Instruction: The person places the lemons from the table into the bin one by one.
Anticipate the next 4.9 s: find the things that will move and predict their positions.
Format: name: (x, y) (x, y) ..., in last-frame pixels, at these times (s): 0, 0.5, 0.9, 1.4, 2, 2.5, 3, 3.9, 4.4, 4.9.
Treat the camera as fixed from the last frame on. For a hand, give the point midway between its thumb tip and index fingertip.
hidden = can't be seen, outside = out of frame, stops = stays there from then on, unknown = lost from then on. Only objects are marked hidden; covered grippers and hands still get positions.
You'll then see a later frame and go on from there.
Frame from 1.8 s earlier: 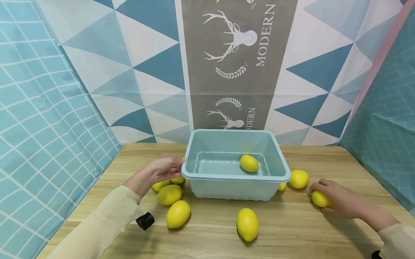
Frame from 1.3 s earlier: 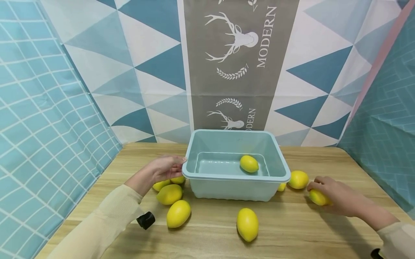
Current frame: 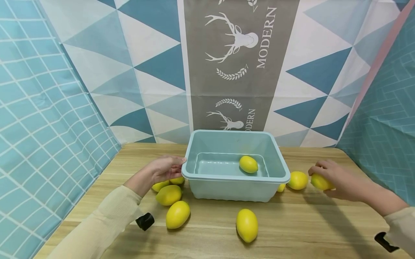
yellow lemon: (322, 181) (320, 174) (318, 172) (316, 168) (312, 163) (303, 158) (299, 155) (291, 149) (284, 146) (274, 146)
right hand: (316, 188) (315, 180) (313, 178) (311, 174) (307, 171) (298, 165) (295, 162) (287, 156) (280, 153) (270, 152)

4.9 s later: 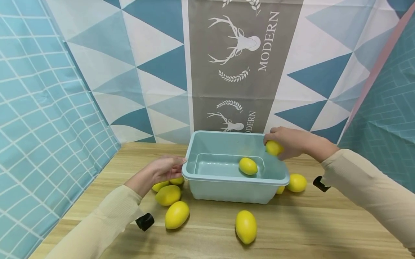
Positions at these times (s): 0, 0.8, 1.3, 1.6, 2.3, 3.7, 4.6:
yellow lemon: (274, 147) (259, 144) (252, 143) (248, 143) (243, 140) (233, 157) (233, 162)
right hand: (270, 153) (257, 149) (249, 148) (243, 148) (239, 146) (229, 163) (229, 168)

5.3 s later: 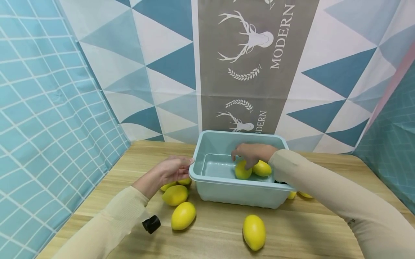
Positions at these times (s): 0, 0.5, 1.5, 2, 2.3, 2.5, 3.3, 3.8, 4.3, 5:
right hand: (236, 167) (240, 163) (255, 160) (266, 164) (270, 163) (271, 161) (287, 148) (302, 151) (306, 162) (307, 175)

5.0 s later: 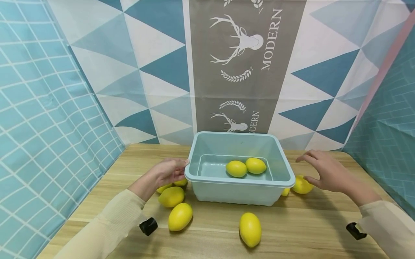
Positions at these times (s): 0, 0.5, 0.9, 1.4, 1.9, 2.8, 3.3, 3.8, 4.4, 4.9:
right hand: (299, 172) (299, 181) (298, 185) (296, 187) (294, 187) (292, 189) (292, 189) (293, 189) stops

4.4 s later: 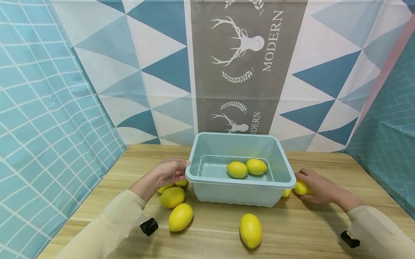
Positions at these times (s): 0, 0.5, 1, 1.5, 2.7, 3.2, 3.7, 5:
yellow lemon: (302, 188) (304, 186) (306, 184) (308, 179) (310, 170) (309, 167) (307, 161) (303, 151)
right hand: (294, 190) (297, 190) (299, 188) (301, 184) (304, 176) (303, 173) (302, 168) (299, 158)

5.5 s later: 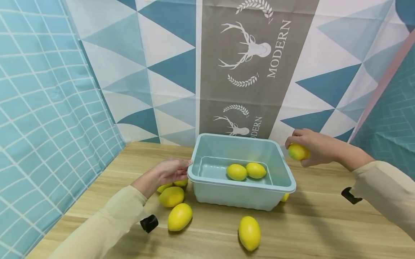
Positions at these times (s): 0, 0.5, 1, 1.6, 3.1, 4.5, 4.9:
yellow lemon: (298, 152) (288, 147) (275, 146) (265, 144) (249, 153) (248, 165) (253, 178)
right hand: (293, 158) (283, 154) (270, 152) (261, 150) (244, 159) (244, 169) (242, 166)

